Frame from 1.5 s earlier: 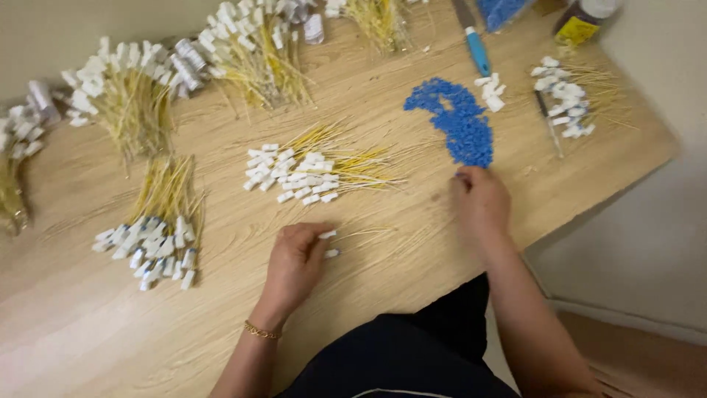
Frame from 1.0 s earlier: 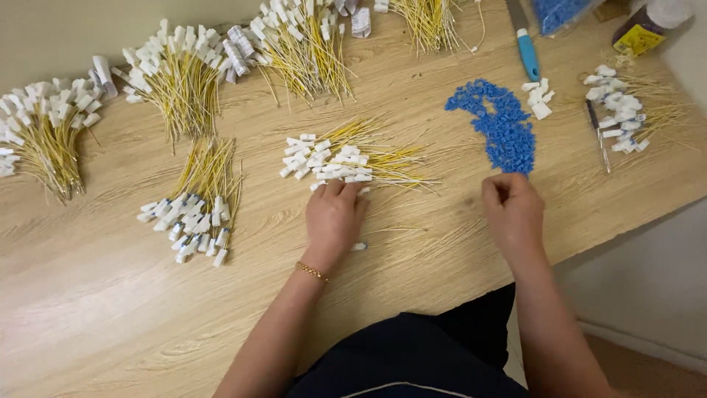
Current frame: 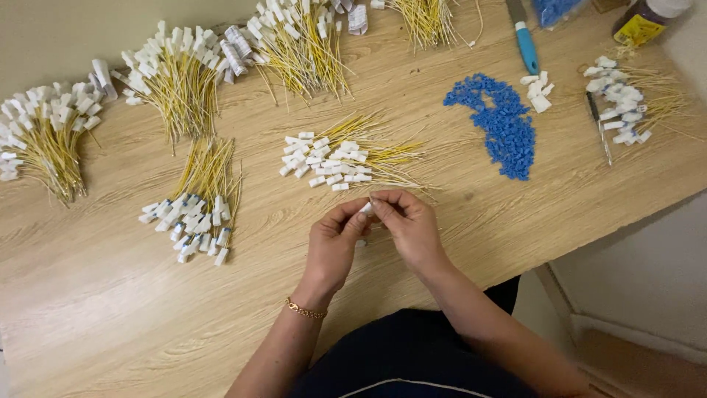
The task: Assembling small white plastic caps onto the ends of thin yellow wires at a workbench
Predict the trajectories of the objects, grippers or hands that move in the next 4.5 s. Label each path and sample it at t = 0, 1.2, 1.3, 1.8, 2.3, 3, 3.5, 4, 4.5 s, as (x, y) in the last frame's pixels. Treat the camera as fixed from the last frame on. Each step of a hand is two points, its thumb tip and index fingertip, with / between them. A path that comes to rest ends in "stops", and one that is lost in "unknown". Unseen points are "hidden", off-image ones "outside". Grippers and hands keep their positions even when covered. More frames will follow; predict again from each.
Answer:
yellow wire with white cap: (368, 207) (360, 219) (360, 219) (360, 219) (360, 219) hidden hidden hidden hidden
yellow wire with white cap: hidden hidden hidden (350, 190) (351, 202) (355, 200) (362, 202) (361, 202) (356, 212)
left hand: (364, 213)/(366, 199) (359, 208)/(356, 201) (355, 199)/(353, 187) (342, 198)/(344, 189) (349, 211)/(351, 195) (350, 206)/(348, 195) (360, 212)/(358, 201) (357, 206)/(356, 198) (352, 216)/(353, 207)
right hand: (372, 202)/(371, 196) (439, 191)/(437, 176) (474, 181)/(474, 168) (509, 184)/(507, 174) (489, 185)/(493, 176) (380, 207)/(382, 195) (361, 201)/(364, 195) (364, 210)/(362, 198) (372, 228)/(369, 207)

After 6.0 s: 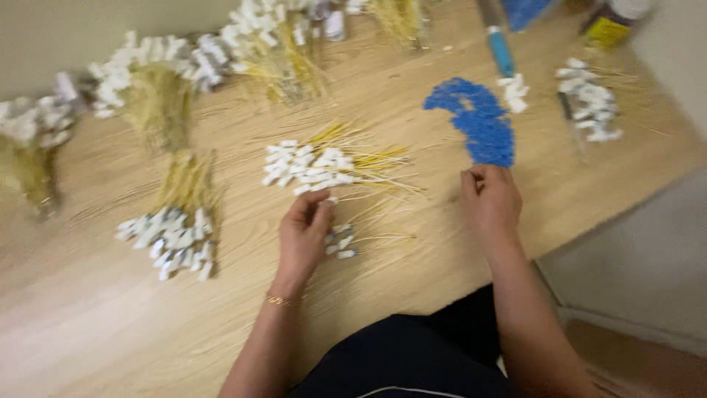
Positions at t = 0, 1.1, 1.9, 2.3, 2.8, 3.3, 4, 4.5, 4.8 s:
yellow wire with white cap: (335, 199) (346, 204) (344, 213) hidden hidden hidden hidden hidden hidden
yellow wire with white cap: hidden hidden hidden hidden (340, 177) (326, 200) (338, 198) (347, 198) (352, 198)
small blue plastic clip: hidden (350, 196) (348, 212) hidden hidden hidden hidden hidden hidden
small blue plastic clip: hidden hidden hidden hidden hidden hidden (341, 192) (351, 191) (358, 191)
left hand: (329, 205)/(328, 195) (348, 211)/(346, 199) (348, 222)/(347, 211) (347, 186)/(344, 173) (338, 183)/(339, 172) (320, 204)/(324, 195) (336, 205)/(337, 191) (349, 206)/(347, 191) (353, 205)/(352, 191)
right hand: (464, 175)/(468, 176) (354, 196)/(353, 192) (373, 218)/(368, 205) (485, 189)/(489, 180) (481, 176)/(485, 170) (470, 159)/(479, 161) (346, 195)/(343, 191) (364, 190)/(359, 190) (364, 190)/(358, 189)

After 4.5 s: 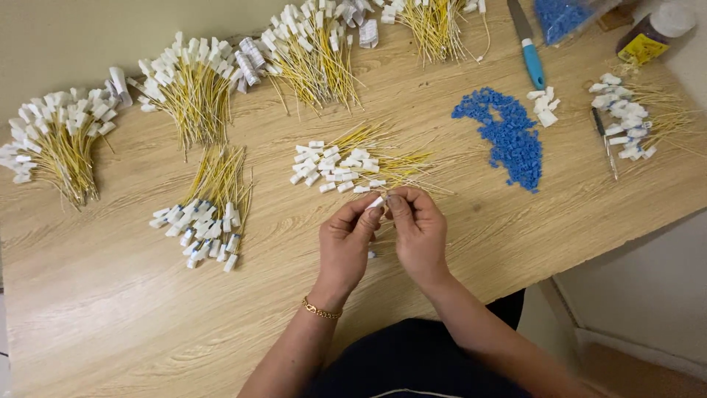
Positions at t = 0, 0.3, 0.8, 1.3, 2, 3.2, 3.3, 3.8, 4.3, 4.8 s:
yellow wire with white cap: hidden hidden hidden hidden (360, 197) (369, 207) (370, 207) (374, 208) (378, 205) hidden
left hand: (378, 210)/(377, 196) (383, 210)/(382, 196) (372, 210)/(374, 200) (369, 223)/(370, 213) (354, 205)/(354, 196) (366, 215)/(365, 203) (367, 215)/(366, 204) (368, 214)/(368, 206) (374, 211)/(374, 201) (364, 212)/(360, 206)
right hand: (395, 195)/(390, 195) (395, 196)/(388, 194) (386, 216)/(380, 203) (442, 209)/(442, 196) (491, 170)/(498, 167) (371, 203)/(374, 196) (373, 206)/(374, 197) (377, 223)/(376, 198) (381, 226)/(381, 196) (453, 200)/(455, 186)

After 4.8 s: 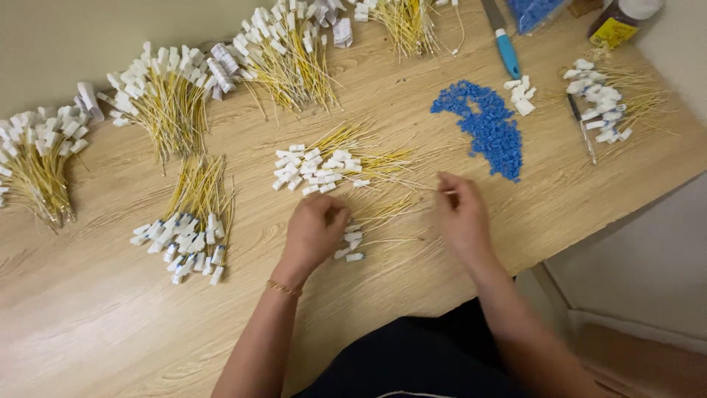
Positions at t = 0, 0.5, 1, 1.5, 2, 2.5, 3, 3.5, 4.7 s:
yellow wire with white cap: (363, 182) (365, 185) (338, 200) (339, 198) (354, 200) (353, 199) (355, 197) (340, 223) (340, 223)
left hand: (350, 213)/(346, 208) (367, 190)/(361, 181) (337, 207)/(336, 195) (336, 202)/(332, 187) (351, 210)/(347, 198) (351, 207)/(348, 196) (352, 201)/(349, 193) (344, 195)/(340, 191) (337, 160)/(334, 148)
right hand: (438, 195)/(440, 180) (472, 159)/(477, 154) (461, 157)/(468, 160) (366, 200)/(363, 191) (359, 198)/(356, 191) (359, 209)/(353, 186) (359, 218)/(356, 186) (410, 205)/(410, 183) (494, 182)/(494, 174)

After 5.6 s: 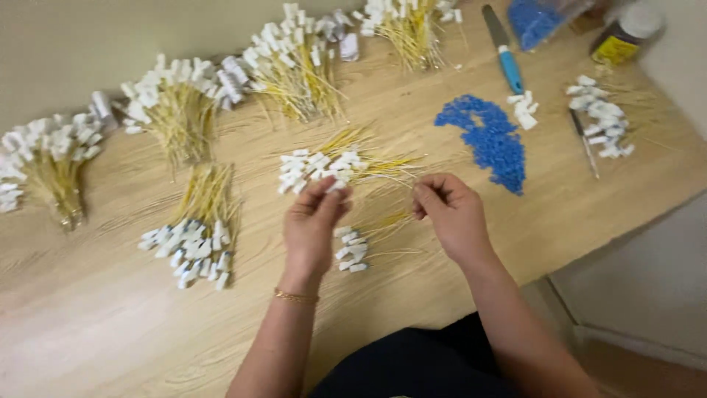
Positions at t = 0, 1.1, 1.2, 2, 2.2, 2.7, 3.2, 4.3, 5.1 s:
yellow wire with white cap: (339, 185) (382, 207) (380, 206) (348, 229) hidden hidden hidden hidden hidden
yellow wire with white cap: hidden (325, 214) (325, 214) (325, 214) (324, 214) (310, 198) (347, 204) (354, 206) (360, 209)
left hand: (339, 193)/(334, 179) (380, 221)/(376, 208) (379, 220)/(376, 208) (345, 235)/(342, 221) (328, 224)/(314, 210) (302, 207)/(304, 194) (334, 209)/(341, 196) (346, 206)/(355, 198) (348, 209)/(358, 199)
right hand: (418, 187)/(418, 186) (384, 198)/(390, 202) (385, 199)/(387, 204) (412, 227)/(408, 222) (474, 200)/(475, 191) (498, 186)/(495, 175) (472, 189)/(476, 185) (373, 200)/(368, 191) (366, 219)/(358, 201)

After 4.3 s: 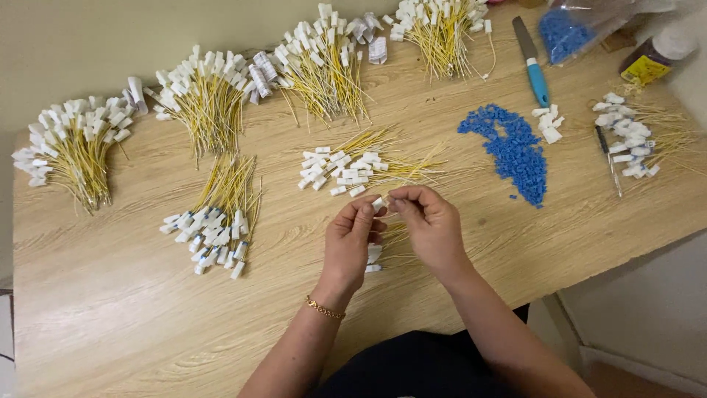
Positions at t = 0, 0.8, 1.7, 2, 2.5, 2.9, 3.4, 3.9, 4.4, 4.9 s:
bunch of capped yellow wires: hidden hidden (374, 240) (376, 256) (417, 267) (536, 188) (646, 103) hidden hidden hidden
left hand: (367, 205)/(376, 198) (371, 207)/(381, 199) (359, 232)/(353, 206) (360, 239)/(355, 215) (362, 233)/(357, 213) (366, 234)/(360, 215) (368, 228)/(363, 212) (363, 224)/(359, 209) (352, 193)/(348, 178) (359, 190)/(354, 177)
right hand: (396, 201)/(392, 192) (389, 219)/(382, 200) (388, 248)/(380, 226) (388, 249)/(389, 249) (415, 258)/(424, 259) (547, 194)/(550, 171) (669, 120)/(664, 106) (600, 123)/(593, 97) (510, 215)/(505, 201) (511, 225)/(511, 214)

